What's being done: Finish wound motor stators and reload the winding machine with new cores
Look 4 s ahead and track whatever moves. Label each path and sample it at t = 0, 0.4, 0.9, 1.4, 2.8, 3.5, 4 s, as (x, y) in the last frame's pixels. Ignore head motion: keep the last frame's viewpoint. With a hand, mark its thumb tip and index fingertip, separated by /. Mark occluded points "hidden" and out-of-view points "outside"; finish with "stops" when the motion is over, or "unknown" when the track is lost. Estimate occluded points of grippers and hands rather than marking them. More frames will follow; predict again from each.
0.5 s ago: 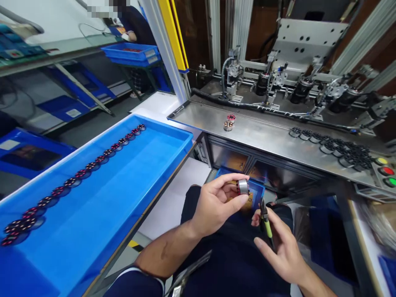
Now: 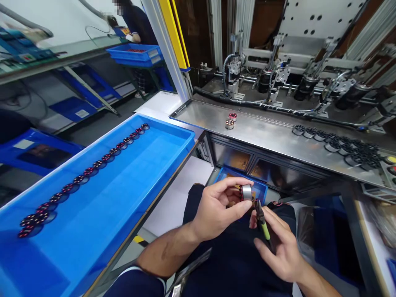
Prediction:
green and black cutting pliers: (264, 227) (264, 222) (261, 225) (263, 221) (276, 233) (267, 225) (267, 228)
left hand: (252, 206)/(251, 184) (252, 206)/(252, 184) (244, 203)/(248, 192) (246, 206)/(250, 195) (243, 205)/(252, 195) (240, 203)/(242, 197) (237, 202)/(244, 192)
right hand: (258, 239)/(256, 209) (262, 232)/(258, 208) (260, 235)/(253, 205) (262, 231)/(257, 203) (278, 264)/(268, 219) (279, 256)/(266, 216) (273, 253)/(258, 216)

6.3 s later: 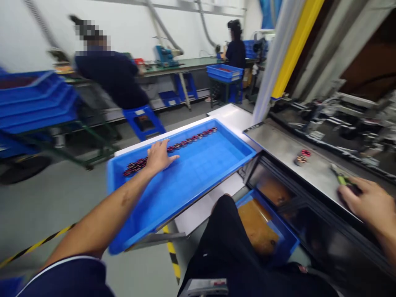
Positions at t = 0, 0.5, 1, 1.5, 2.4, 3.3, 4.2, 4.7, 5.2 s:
green and black cutting pliers: (342, 180) (364, 192) (372, 200) stops
copper-wound motor stator: (301, 161) (302, 162) (297, 161) (338, 273) (345, 271) (346, 287) outside outside (331, 284)
left hand: (179, 156)/(171, 141) (314, 161)/(310, 155) (310, 168)/(313, 149) outside outside/(385, 255) outside/(389, 296) outside outside outside/(379, 296)
right hand: (340, 183)/(343, 181) (388, 189)/outside outside outside outside outside outside outside outside

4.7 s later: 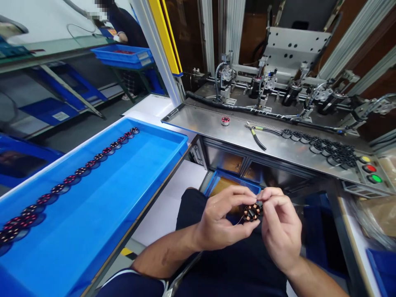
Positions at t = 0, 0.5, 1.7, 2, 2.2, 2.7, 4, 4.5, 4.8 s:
copper-wound motor stator: (252, 212) (245, 203) (251, 210) (254, 218) (258, 222) (263, 218) (270, 207) (270, 205) (271, 212)
left hand: (258, 221)/(259, 201) (253, 219)/(250, 193) (260, 225)/(259, 199) (262, 242)/(260, 209) (264, 247)/(263, 214) (277, 243)/(265, 207) (250, 225)/(244, 207) (267, 223)/(264, 201) (275, 238)/(271, 204)
right hand: (265, 205)/(265, 210) (261, 212)/(260, 218) (265, 231)/(263, 234) (266, 236)/(269, 218) (263, 242)/(261, 235) (274, 229)/(277, 229) (283, 205)/(282, 212) (284, 214)/(282, 217) (277, 204)/(273, 217)

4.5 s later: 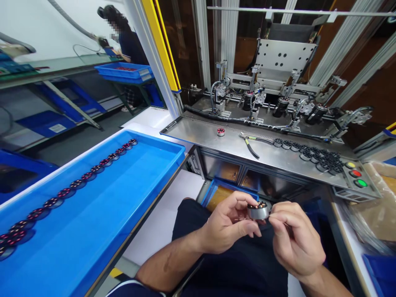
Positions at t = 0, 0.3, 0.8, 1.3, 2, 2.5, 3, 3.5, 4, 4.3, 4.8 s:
copper-wound motor stator: (259, 210) (260, 217) (258, 217) (260, 224) (260, 215) (264, 227) (260, 222) (260, 221) (266, 212) (262, 206) (260, 199)
left hand: (257, 227)/(254, 207) (265, 242)/(258, 209) (261, 239)/(256, 209) (253, 222)/(260, 215) (261, 225)/(256, 211) (256, 199)/(273, 245) (253, 190)/(277, 228) (242, 193)/(261, 194) (268, 229)/(269, 203) (269, 229)/(265, 198) (263, 219)/(254, 195)
right hand: (272, 218)/(270, 221) (267, 209)/(264, 222) (265, 209)/(261, 222) (273, 224)/(270, 225) (274, 222)/(270, 219) (283, 225)/(277, 229) (284, 222)/(278, 228) (284, 216)/(279, 222) (283, 214)/(279, 217) (283, 210)/(279, 214) (270, 217)/(269, 228)

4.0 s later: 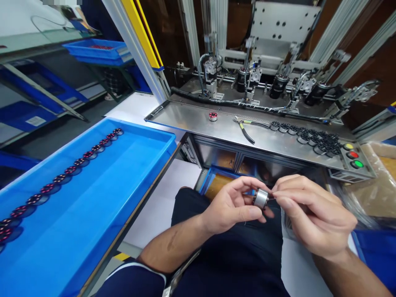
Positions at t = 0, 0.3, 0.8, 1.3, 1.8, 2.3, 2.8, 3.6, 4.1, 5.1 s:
green and black cutting pliers: (244, 127) (244, 127) (244, 127) (244, 127) (244, 127) (244, 127) (244, 127) (244, 127) (243, 125) (253, 218)
copper-wound motor stator: (260, 199) (256, 193) (254, 184) (260, 195) (254, 198) (254, 201) (260, 215) (216, 205) (196, 187) (221, 184)
left hand: (262, 216)/(263, 189) (263, 216)/(259, 184) (257, 205)/(247, 181) (258, 217)/(257, 179) (262, 215)/(257, 186) (261, 220)/(260, 192) (258, 224)/(280, 207) (220, 218)/(222, 196) (197, 195)/(197, 179) (227, 194)/(224, 175)
right hand: (278, 200)/(274, 203) (279, 195)/(274, 200) (264, 203)/(263, 215) (270, 200)/(251, 201) (257, 211)/(264, 194) (267, 211)/(268, 214) (273, 206)/(271, 210) (264, 180)/(263, 180) (241, 133)/(246, 121) (247, 233)/(248, 206)

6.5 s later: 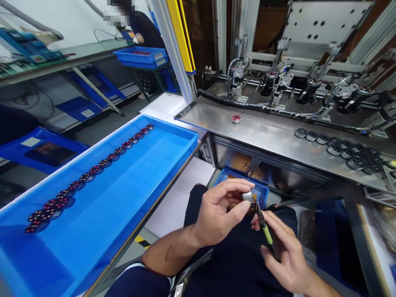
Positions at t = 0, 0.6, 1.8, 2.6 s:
green and black cutting pliers: (265, 229) (270, 225) (286, 236) (278, 238)
copper-wound motor stator: (247, 198) (250, 199) (254, 202) (250, 200)
left hand: (247, 205)/(251, 192) (251, 209)/(254, 195) (252, 212)/(257, 198) (248, 209)/(248, 193)
right hand: (265, 245)/(259, 214) (267, 237)/(264, 208) (284, 253)/(277, 218) (282, 274)/(268, 227)

